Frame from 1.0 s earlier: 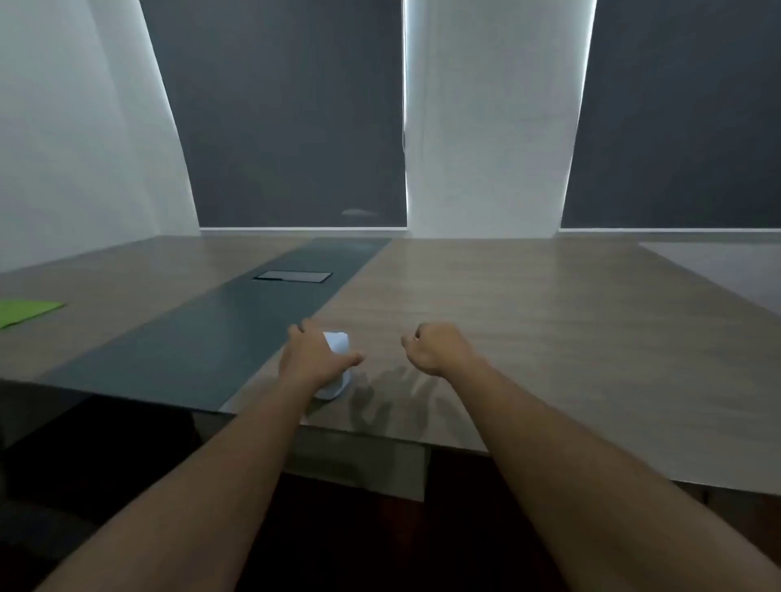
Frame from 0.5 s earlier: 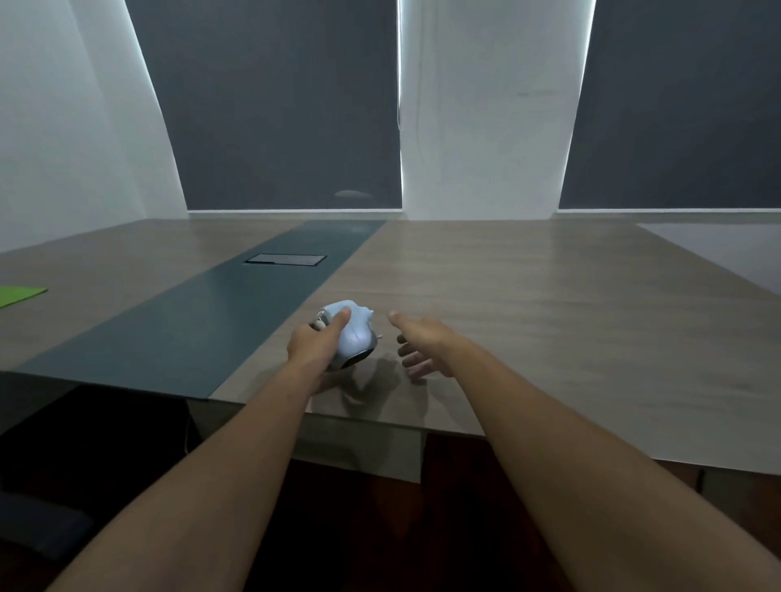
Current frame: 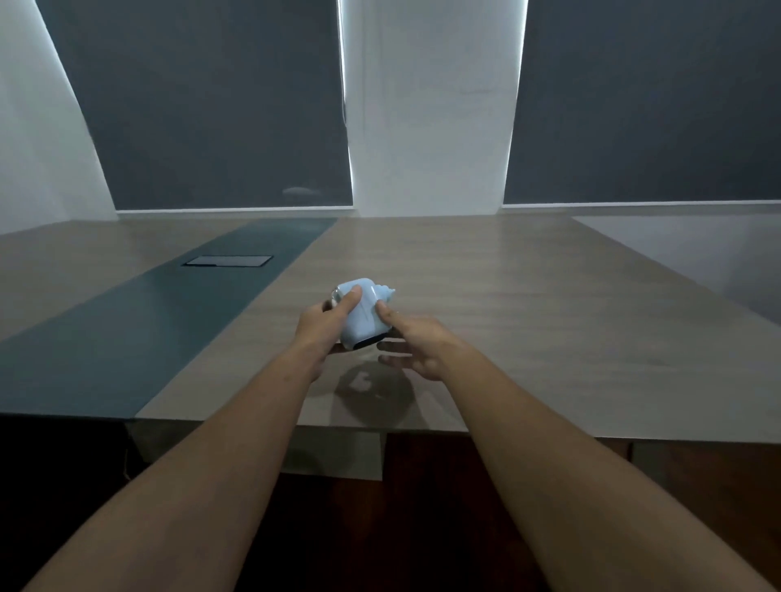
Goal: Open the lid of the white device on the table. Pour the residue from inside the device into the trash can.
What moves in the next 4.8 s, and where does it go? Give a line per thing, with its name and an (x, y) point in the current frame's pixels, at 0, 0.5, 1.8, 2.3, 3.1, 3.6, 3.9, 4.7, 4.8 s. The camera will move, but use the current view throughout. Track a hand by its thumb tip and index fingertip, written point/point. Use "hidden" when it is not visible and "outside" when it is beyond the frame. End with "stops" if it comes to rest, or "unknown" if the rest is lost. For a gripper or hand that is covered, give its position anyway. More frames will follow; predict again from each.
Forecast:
pale blue-white pencil sharpener: (362, 312) (387, 311) (403, 334) stops
small translucent shavings tray: hidden (442, 319) outside outside outside outside outside outside outside
left hand: (360, 291)/(355, 302) (392, 294)/(373, 299) outside outside outside outside outside outside outside
right hand: (373, 305)/(373, 324) (455, 304)/(456, 309) outside outside outside outside outside outside outside

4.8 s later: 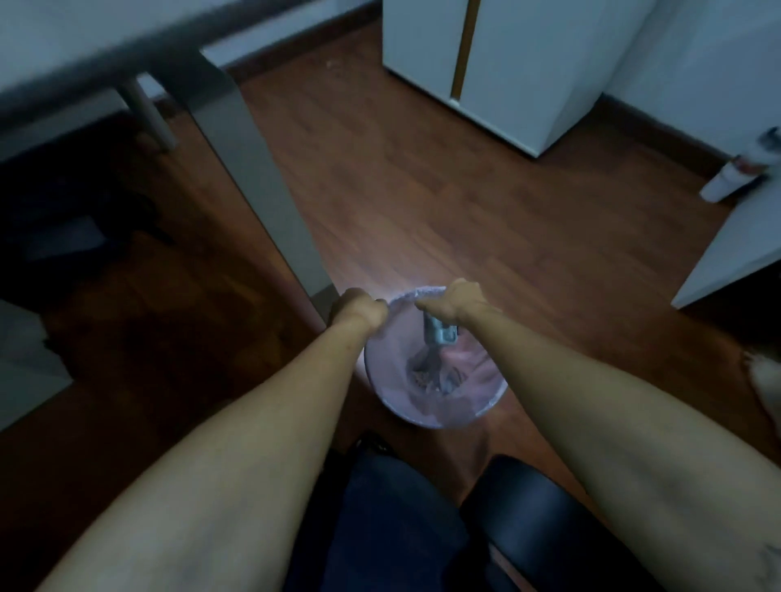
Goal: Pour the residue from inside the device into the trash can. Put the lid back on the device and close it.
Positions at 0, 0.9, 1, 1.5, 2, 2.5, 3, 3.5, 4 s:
small translucent shavings tray: (441, 326) outside hidden hidden outside outside hidden hidden hidden

